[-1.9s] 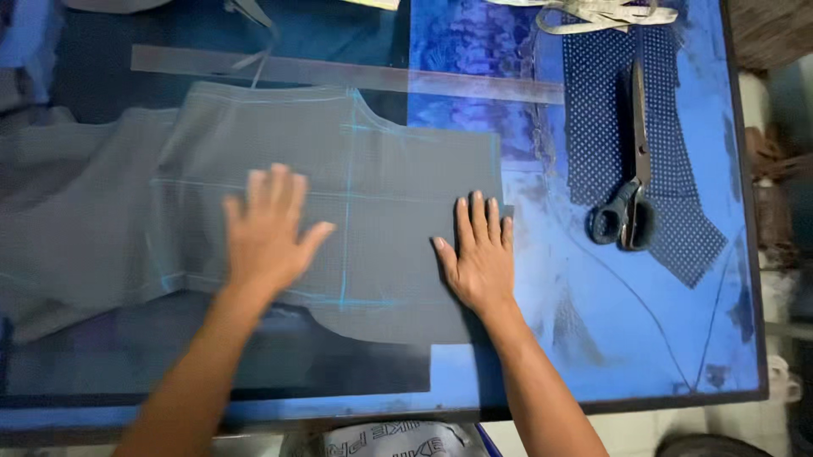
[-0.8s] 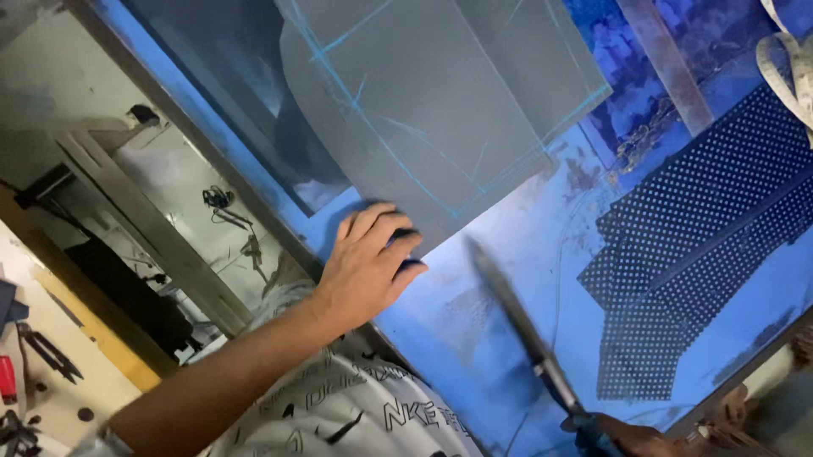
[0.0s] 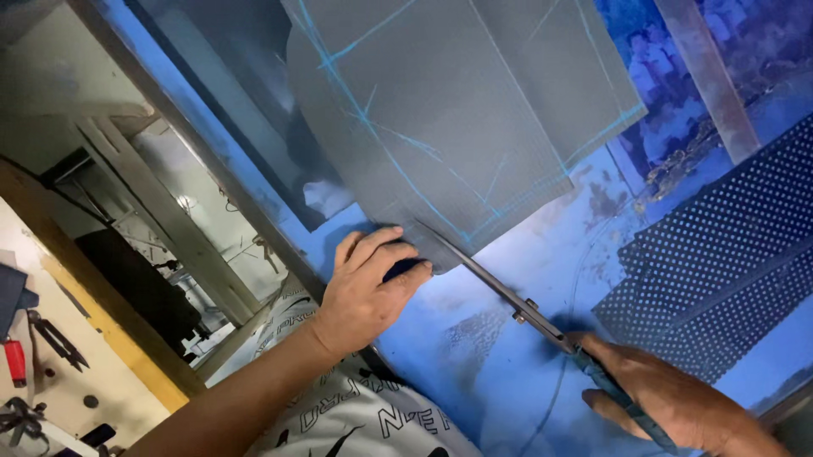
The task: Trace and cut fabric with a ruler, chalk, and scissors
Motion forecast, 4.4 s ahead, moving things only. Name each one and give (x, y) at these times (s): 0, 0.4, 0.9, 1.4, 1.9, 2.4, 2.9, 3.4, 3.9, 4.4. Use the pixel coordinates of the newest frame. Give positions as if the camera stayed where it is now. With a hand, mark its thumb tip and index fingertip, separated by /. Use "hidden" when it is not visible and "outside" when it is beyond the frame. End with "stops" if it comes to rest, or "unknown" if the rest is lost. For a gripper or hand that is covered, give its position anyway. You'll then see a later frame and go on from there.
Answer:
large tailor's scissors: (528, 312) (532, 321) (502, 296) (463, 273) (430, 252) (404, 219) (387, 187) (372, 170) (563, 345) (493, 443)
gray chalk-marked fabric panel: (451, 89) (445, 78) (436, 36) (431, 19) outside outside outside outside outside outside
wide curved gray fabric strip: hidden hidden hidden (379, 162) (383, 164) (389, 163) (397, 172) (404, 173) (369, 165) (649, 271)
left hand: (421, 263)/(427, 271) (419, 268)/(427, 272) (421, 268)/(428, 269) (417, 271)/(424, 262) (407, 299)/(394, 287) (384, 311)/(388, 293) (376, 310)/(391, 297) (379, 309)/(392, 299) (403, 252)/(410, 254) (556, 202)/(585, 206)
right hand: (583, 398)/(565, 343) (590, 405)/(574, 380) (549, 373)/(532, 341) (517, 361)/(502, 341) (480, 346)/(477, 344) (462, 318)/(442, 304) (437, 298)/(421, 284) (429, 274)/(422, 262) (527, 431)/(510, 382) outside

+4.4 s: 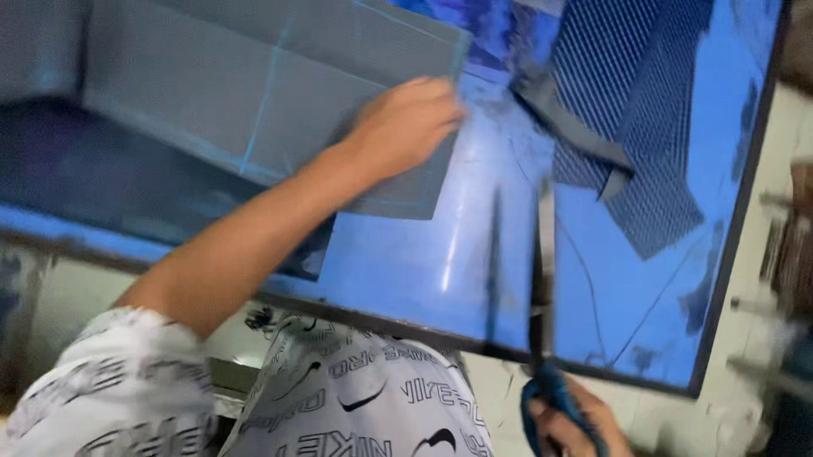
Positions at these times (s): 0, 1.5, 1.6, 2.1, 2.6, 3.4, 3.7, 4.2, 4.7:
large tailor's scissors: (544, 317) (427, 297) (426, 300) (430, 262) (430, 248) (430, 228) (544, 229) (637, 172) (633, 173)
gray chalk-marked fabric panel: (254, 89) (271, 34) (271, 35) (269, 34) (265, 37) (257, 40) (256, 41) (258, 60) (258, 60)
long clear ruler: outside outside outside outside outside outside outside outside (299, 9)
left hand: (448, 129)/(467, 116) (416, 198)/(446, 121) (416, 198)/(447, 122) (417, 198)/(447, 120) (416, 199)/(447, 119) (415, 200)/(446, 122) (416, 200)/(450, 130) (388, 83)/(395, 67) outside
right hand: (536, 409)/(537, 413) (394, 363)/(400, 361) (397, 367)/(402, 369) (404, 337)/(412, 334) (399, 322)/(402, 321) (399, 294)/(401, 291) (498, 293)/(504, 293) (588, 221)/(636, 215) outside

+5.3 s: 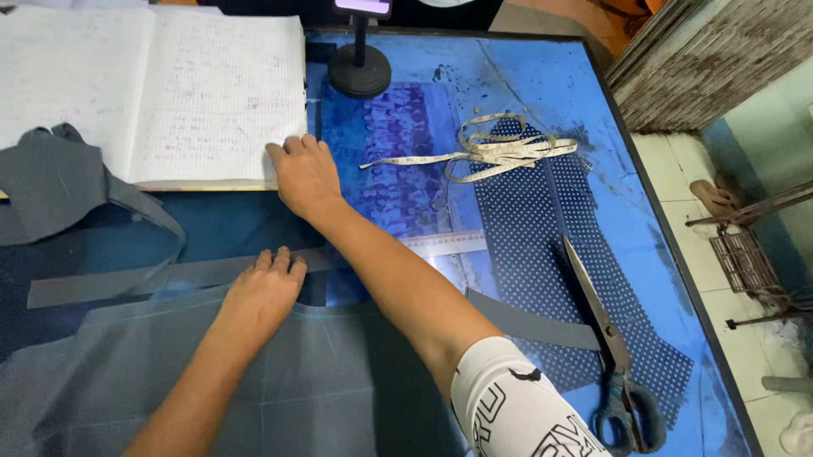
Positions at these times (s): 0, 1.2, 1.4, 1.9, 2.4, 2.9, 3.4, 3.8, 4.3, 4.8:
long clear ruler: (260, 267) outside outside outside outside outside outside outside outside outside
blue tailor's chalk: hidden outside outside (495, 429) (676, 273) (470, 364) (450, 363) (452, 379) (468, 449) outside
thin gray fabric scrap: (514, 409) (514, 409) (514, 409) (524, 379) (541, 382) stops
left hand: (285, 276)/(298, 261) outside outside/(343, 427) (402, 409)/(388, 379) (420, 402)/(404, 376) (428, 405)/(414, 380) (429, 408)/(414, 386) (430, 409)/(413, 388) (437, 438)/(418, 414) (377, 403)/(372, 366)
right hand: (285, 170)/(272, 152) outside outside (493, 440)/(498, 431) (626, 287)/(641, 280) (475, 369)/(488, 351) (453, 364)/(461, 347) (453, 385)/(461, 369) outside/(474, 439) outside

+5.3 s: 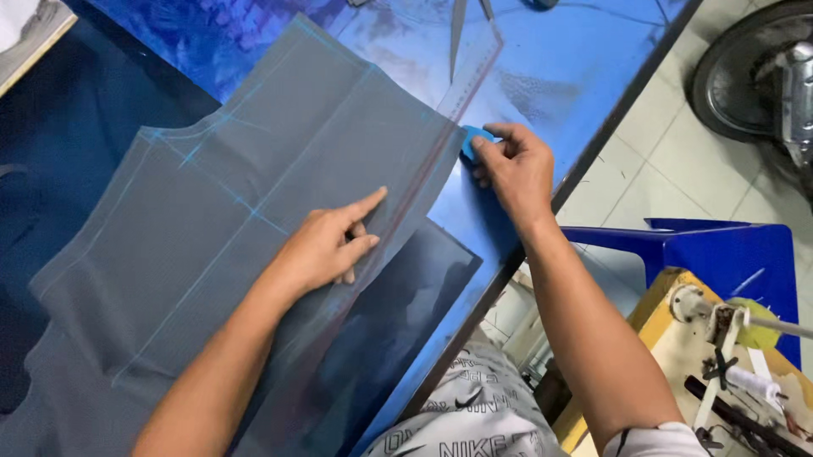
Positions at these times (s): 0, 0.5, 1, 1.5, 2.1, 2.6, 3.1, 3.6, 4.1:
long clear ruler: (387, 241) (375, 248) (371, 232) (373, 242) (350, 226) (353, 214) (351, 213) (357, 212) (362, 234)
blue tailor's chalk: (475, 141) (467, 145) (433, 210) (381, 280) (445, 160) (451, 129) (441, 108) hidden hidden
left hand: (371, 241)/(382, 195) (367, 251)/(379, 208) (355, 243)/(376, 202) (360, 249)/(379, 205) (344, 215)/(357, 173) (346, 217)/(359, 174) (345, 219)/(363, 171) (348, 221)/(361, 178) (358, 226)/(363, 180)
right hand: (478, 142)/(486, 132) (468, 142)/(476, 133) (432, 209)/(439, 199) (384, 275)/(395, 265) (451, 162)/(464, 152) (453, 126)/(461, 119) (450, 112)/(454, 107) (429, 130)/(440, 130) (416, 176)/(427, 177)

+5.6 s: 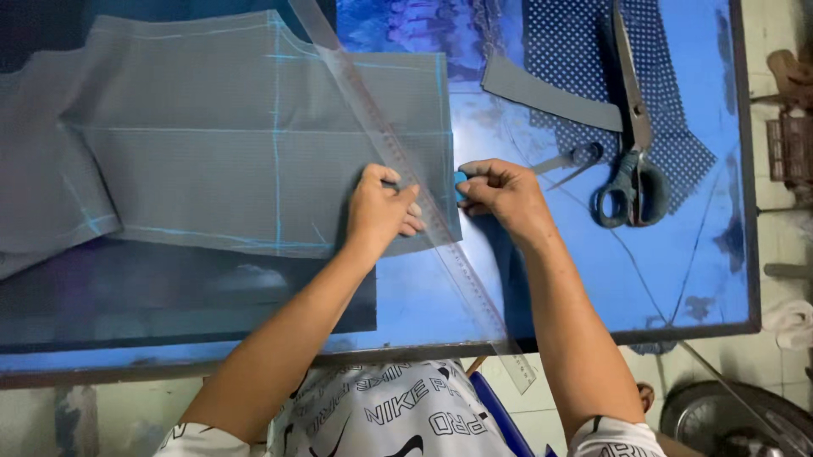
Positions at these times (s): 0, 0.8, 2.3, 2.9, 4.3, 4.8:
gray chalk-marked fabric panel: (260, 140) (260, 140) (239, 146) (199, 195) (145, 186) outside
long clear ruler: (413, 190) (405, 209) (269, 221) (348, 287) (315, 352) (382, 267)
blue tailor's chalk: (460, 185) (464, 196) (292, 167) (337, 217) (384, 383) (612, 406)
left hand: (415, 188)/(396, 180) (398, 194)/(379, 184) (337, 282)/(324, 273) (346, 289)/(326, 269) (207, 262)/(225, 261) outside
right hand: (462, 189)/(463, 172) (466, 205)/(461, 185) (299, 165)/(304, 158) (335, 225)/(341, 200) (383, 379)/(386, 384) (614, 398)/(604, 400)

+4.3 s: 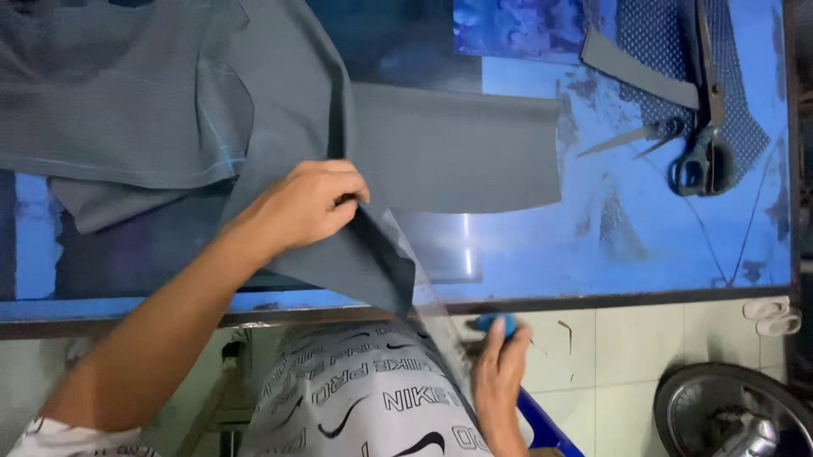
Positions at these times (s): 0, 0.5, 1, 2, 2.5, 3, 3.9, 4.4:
gray chalk-marked fabric panel: (286, 127) (84, 99) (90, 106) stops
long clear ruler: (426, 298) (468, 229) (336, 157) (345, 150) (390, 167) (389, 163) (208, 191) (251, 188)
blue tailor's chalk: (498, 325) (713, 342) (408, 260) (366, 138) (494, 193) (427, 192) (419, 187) (395, 202)
left hand: (349, 202)/(364, 202) outside (319, 122)/(294, 88) (326, 141)/(316, 118) (387, 154)/(367, 139) (397, 163)/(378, 150) (235, 188)/(207, 190) (279, 204)/(271, 198)
right hand: (501, 320)/(495, 328) (715, 334)/(700, 338) (404, 246)/(395, 251) (345, 136)/(355, 129) (489, 200)/(497, 178) (429, 203)/(429, 178) (415, 186)/(419, 180) (399, 194)/(400, 190)

